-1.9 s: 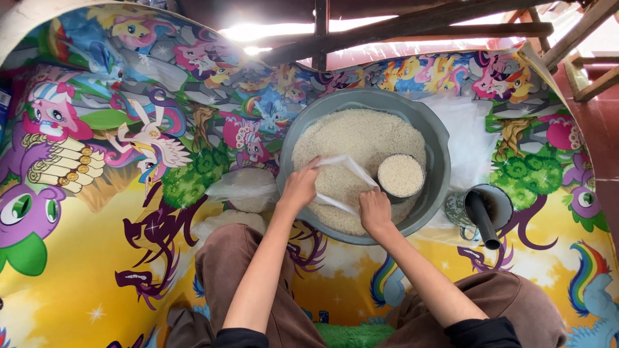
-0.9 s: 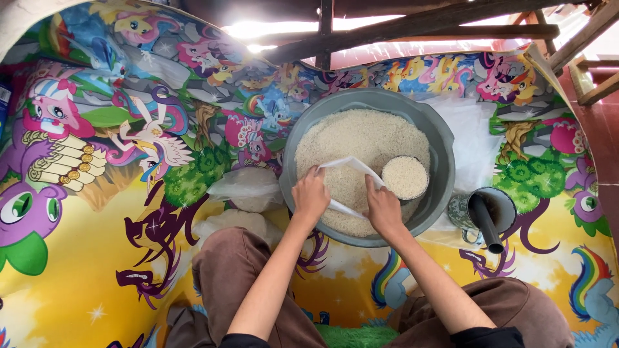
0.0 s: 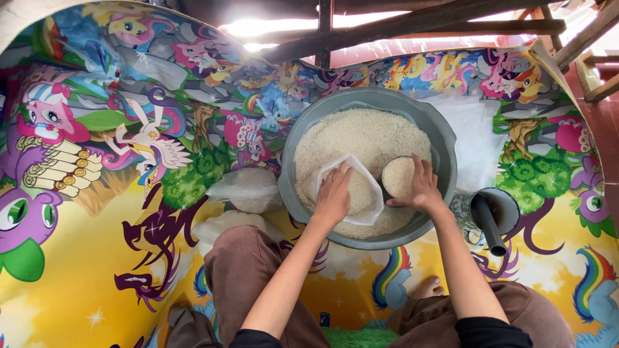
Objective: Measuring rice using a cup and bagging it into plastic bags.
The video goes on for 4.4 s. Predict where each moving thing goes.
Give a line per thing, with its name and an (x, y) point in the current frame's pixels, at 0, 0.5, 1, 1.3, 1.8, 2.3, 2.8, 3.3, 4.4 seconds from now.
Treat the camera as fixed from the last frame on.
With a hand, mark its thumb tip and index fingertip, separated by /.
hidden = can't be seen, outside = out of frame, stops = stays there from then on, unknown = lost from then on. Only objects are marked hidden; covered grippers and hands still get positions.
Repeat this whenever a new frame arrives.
metal measuring cup: (403, 179) (400, 176) (415, 164) (411, 169) (400, 177) (398, 177) (399, 174) (408, 170) (396, 165)
left hand: (344, 194)/(349, 170) (349, 190)/(353, 167) (381, 181)/(371, 170) (381, 164)/(369, 166) (380, 176)/(360, 162) (377, 175)/(363, 163) (369, 167)/(366, 163) (329, 182)/(330, 173) (334, 201)/(325, 171)
right hand: (389, 202)/(415, 154) (382, 194)/(415, 146) (400, 189)/(436, 130) (397, 200)/(432, 122) (399, 211)/(431, 130) (451, 158)/(405, 167) (434, 161)/(407, 168) (436, 158)/(422, 168) (407, 151)/(424, 160)

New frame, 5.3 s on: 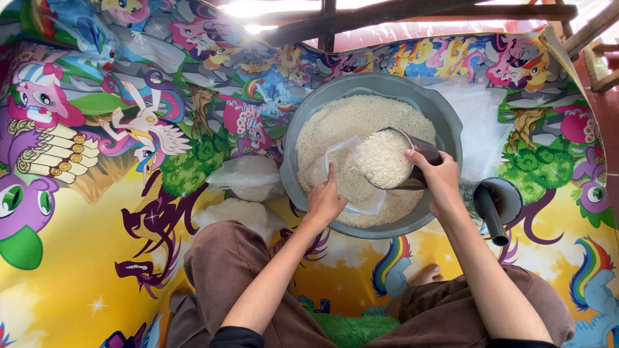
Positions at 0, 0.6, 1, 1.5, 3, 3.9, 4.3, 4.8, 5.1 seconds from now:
metal measuring cup: (398, 159) (402, 156) (407, 154) (409, 154) (413, 156) (405, 149) (403, 149) stops
right hand: (398, 149)/(426, 153) (398, 145)/(428, 147) (401, 145)/(435, 145) (402, 145)/(440, 144) (405, 147)/(447, 142) (395, 146)/(442, 136) (394, 146)/(440, 135) stops

